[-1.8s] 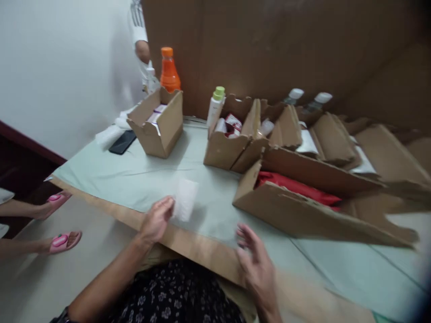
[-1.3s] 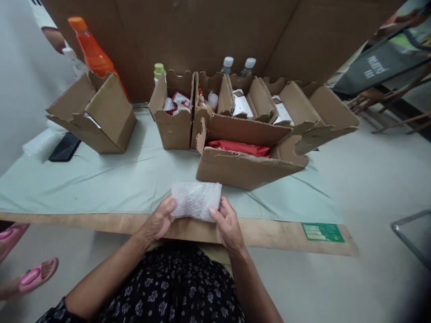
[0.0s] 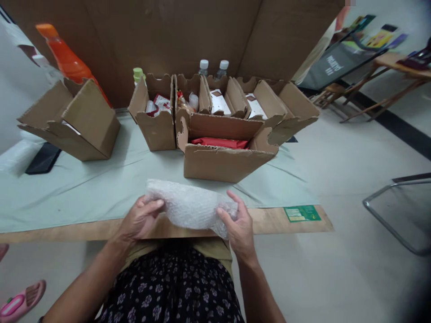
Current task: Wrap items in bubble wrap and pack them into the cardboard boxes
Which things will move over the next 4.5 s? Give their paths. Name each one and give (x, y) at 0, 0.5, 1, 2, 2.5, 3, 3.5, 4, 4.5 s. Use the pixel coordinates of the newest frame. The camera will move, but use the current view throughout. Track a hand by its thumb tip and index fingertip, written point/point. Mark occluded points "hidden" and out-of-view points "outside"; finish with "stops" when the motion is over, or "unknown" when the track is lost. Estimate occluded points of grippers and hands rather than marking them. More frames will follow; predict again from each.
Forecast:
short bubble wrap sheet: (192, 205) (193, 196) (193, 196) (185, 200) (187, 199) (159, 196) (152, 189) (154, 185) (156, 189)
cardboard box with red packets: (226, 153) (226, 153) (202, 145) stops
left hand: (164, 200)/(165, 196) (179, 181)/(173, 158) (173, 167)/(168, 151) (183, 217)/(186, 197) (159, 195)/(161, 190) (152, 170)/(155, 153) (151, 214)/(158, 207) (154, 205)/(152, 190) (151, 202)/(154, 195)
right hand: (216, 204)/(223, 190) (239, 177)/(251, 165) (225, 163)/(230, 153) (195, 208)/(190, 195) (215, 192)/(216, 190) (175, 224)/(176, 200) (175, 216)/(174, 202) (170, 206)/(164, 206) (169, 209)/(162, 203)

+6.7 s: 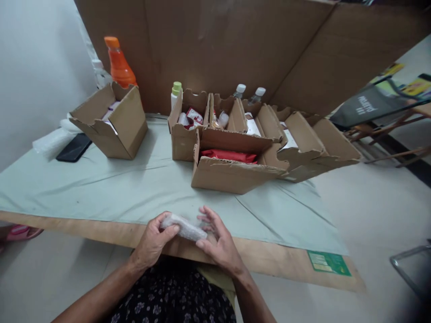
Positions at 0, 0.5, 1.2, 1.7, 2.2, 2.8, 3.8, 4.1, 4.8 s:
short bubble wrap sheet: (185, 228) (259, 141) (227, 156) (212, 163) hidden hidden hidden hidden hidden
cardboard box with red packets: (232, 166) (232, 166) (234, 160) (236, 161) (233, 168) (286, 155) (135, 179) (129, 169) (154, 131)
left hand: (181, 225)/(181, 222) (201, 174)/(202, 156) (202, 174)/(208, 167) (198, 177)/(182, 148) (206, 182)/(200, 161) (202, 166)/(204, 158) (127, 217)/(114, 207) (133, 212)/(111, 203) (167, 173)/(153, 155)
right hand: (194, 237)/(197, 211) (272, 146)/(268, 146) (206, 159)/(206, 163) (247, 153)/(241, 150) (259, 181)/(256, 171) (312, 193)/(300, 184) (178, 167)/(177, 152) (165, 150)/(169, 137) (178, 158)/(172, 159)

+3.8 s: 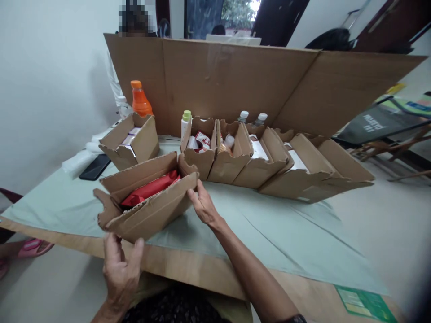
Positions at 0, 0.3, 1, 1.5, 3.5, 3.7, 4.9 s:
cardboard box with red packets: (150, 199) (144, 189) (167, 153) (170, 150) (167, 150) stops
long bubble wrap sheet: hidden hidden hidden hidden (127, 143) (133, 150) (236, 276)
left hand: (140, 237)/(127, 226) (144, 231)/(124, 222) (177, 192)/(165, 174) (128, 161)/(124, 147) (137, 141)/(133, 145) unknown
right hand: (189, 188)/(188, 173) (177, 171)/(180, 158) (188, 178)/(182, 179) (185, 178)/(180, 180) (265, 227)/(265, 226) (265, 227)/(265, 228) (295, 303)/(299, 309)

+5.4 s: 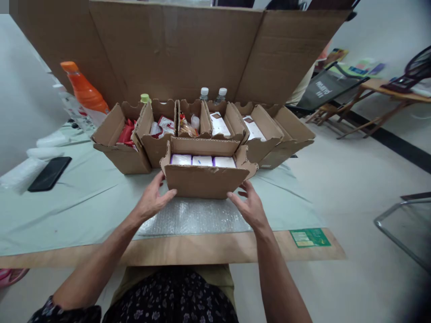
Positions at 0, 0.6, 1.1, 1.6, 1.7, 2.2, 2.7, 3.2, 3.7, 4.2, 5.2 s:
cardboard box with white and purple packs: (204, 173) (196, 168) stops
long bubble wrap sheet: (192, 216) (192, 216) (193, 216) (196, 215) (191, 215) (167, 228) (154, 234) (147, 211) (147, 212) (147, 212) (142, 220)
left hand: (173, 193)/(169, 174) (173, 218)/(177, 202) (167, 227)/(168, 206) (146, 218)/(145, 205) (150, 216)/(146, 205) (131, 194)/(131, 176) (132, 274)/(153, 248) (144, 229)/(140, 209) (142, 236)/(146, 228) (141, 229)/(145, 220) (142, 228)/(145, 220)
right hand: (229, 195)/(234, 183) (204, 212)/(200, 201) (227, 223)/(226, 209) (250, 215)/(250, 206) (237, 210)/(238, 202) (198, 253)/(198, 240) (170, 261)/(178, 233) (168, 244)/(158, 232) (161, 230)/(158, 222) (161, 226)/(155, 219) (157, 226)/(152, 222)

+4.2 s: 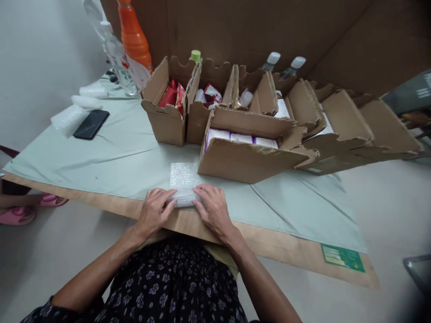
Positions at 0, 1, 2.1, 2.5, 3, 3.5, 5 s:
long bubble wrap sheet: (184, 185) (179, 191) (224, 200) (229, 197) (261, 213) (235, 203) (255, 134)
left hand: (174, 199)/(178, 191) (178, 198)/(178, 191) (219, 204)/(222, 205) (206, 192)/(206, 179) (207, 210)/(202, 212) (194, 191)/(195, 182) (230, 126)/(227, 129)
right hand: (193, 201)/(188, 193) (190, 200)/(185, 195) (249, 200)/(242, 185) (243, 203)/(236, 205) (349, 224)/(345, 224) (290, 208)/(289, 212) (279, 141)/(280, 142)

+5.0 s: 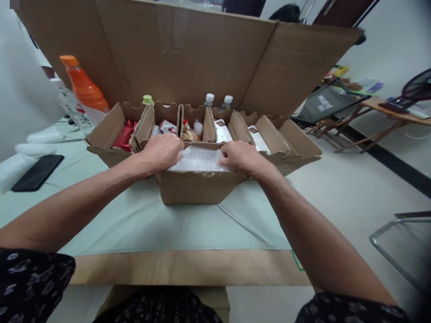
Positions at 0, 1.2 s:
left hand: (177, 156)/(177, 158) (169, 190)/(166, 170)
right hand: (222, 163)/(223, 163) (223, 188)/(228, 168)

